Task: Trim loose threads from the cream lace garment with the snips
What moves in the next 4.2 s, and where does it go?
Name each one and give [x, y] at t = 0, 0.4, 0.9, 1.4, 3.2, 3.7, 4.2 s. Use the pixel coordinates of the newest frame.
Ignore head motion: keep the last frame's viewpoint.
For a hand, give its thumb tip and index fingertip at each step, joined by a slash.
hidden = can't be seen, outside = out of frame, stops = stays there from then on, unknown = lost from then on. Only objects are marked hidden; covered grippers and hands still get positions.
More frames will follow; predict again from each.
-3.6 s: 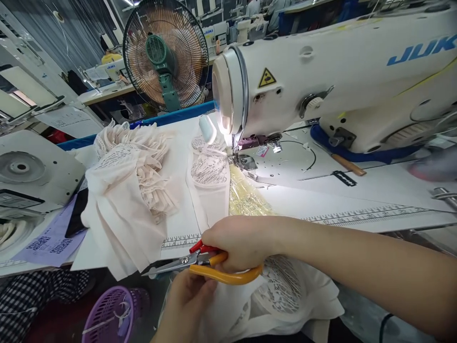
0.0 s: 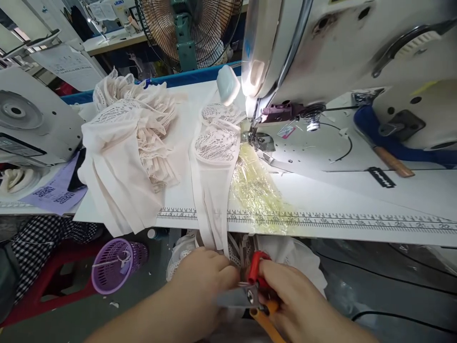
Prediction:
orange and red handled snips: [256, 299] [267, 290] [281, 284] [302, 274] hidden hidden [266, 296]
cream lace garment: [228, 322] [214, 296] [218, 301] [258, 308] [225, 305] [219, 310] [199, 341]
left hand: [235, 291]/[231, 294] [186, 273]/[195, 279] [192, 261]/[192, 241] [242, 271]/[246, 237] [248, 267]/[234, 259] [247, 272]/[232, 263] [200, 281]/[193, 278]
right hand: [275, 306]/[273, 303] [263, 300]/[272, 299] unknown

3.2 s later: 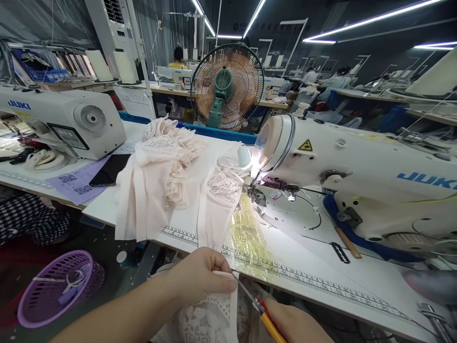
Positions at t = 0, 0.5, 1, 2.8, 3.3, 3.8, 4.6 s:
orange and red handled snips: hidden hidden [246, 324] outside outside outside outside
cream lace garment: [213, 319] [208, 322] [190, 340] [206, 322] outside [203, 324] outside
left hand: [238, 288]/[225, 283] [237, 290]/[224, 284] [202, 285]/[191, 288] [155, 264]/[149, 261] unknown

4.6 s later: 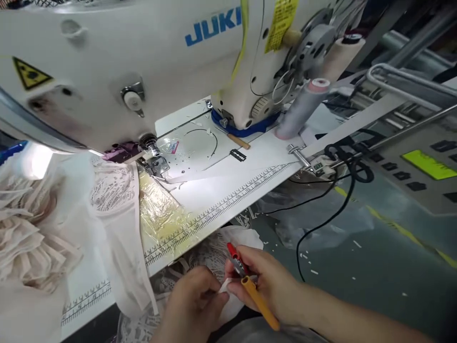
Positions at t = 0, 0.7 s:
orange and red handled snips: [246, 281] [240, 270]
cream lace garment: [227, 305] [217, 290]
left hand: [221, 292]/[219, 303] [204, 275]/[201, 286]
right hand: [232, 289]/[238, 278] [239, 297]/[246, 266]

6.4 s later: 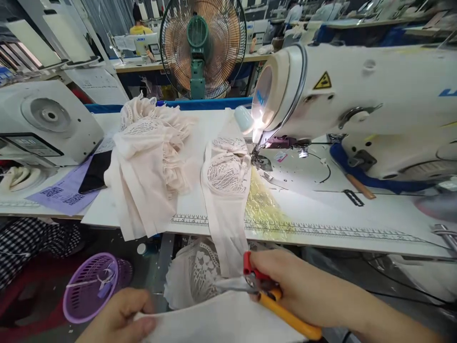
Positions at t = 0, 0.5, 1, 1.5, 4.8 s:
orange and red handled snips: [261, 292] [251, 279] [242, 250] [241, 253] [286, 306]
cream lace garment: [214, 322] [251, 307] [246, 292] [247, 296] [252, 319]
left hand: [155, 316]/[145, 330] [230, 294]/[238, 296] [238, 270]/[230, 274] [243, 270]/[240, 270] [247, 301]/[245, 307]
right hand: [270, 293]/[263, 295] [264, 289]/[262, 281] [256, 262]/[266, 254] [257, 269]/[268, 258] [273, 314]/[267, 299]

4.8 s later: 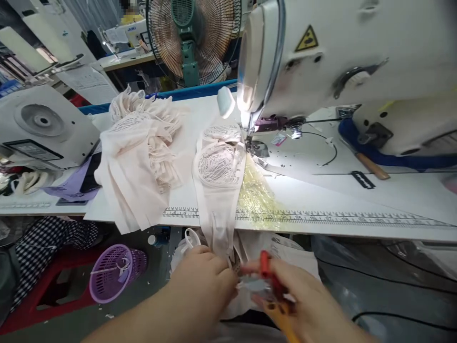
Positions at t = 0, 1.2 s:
cream lace garment: [237, 305] [272, 303]
left hand: [233, 288]/[231, 293] [278, 278]/[280, 230]

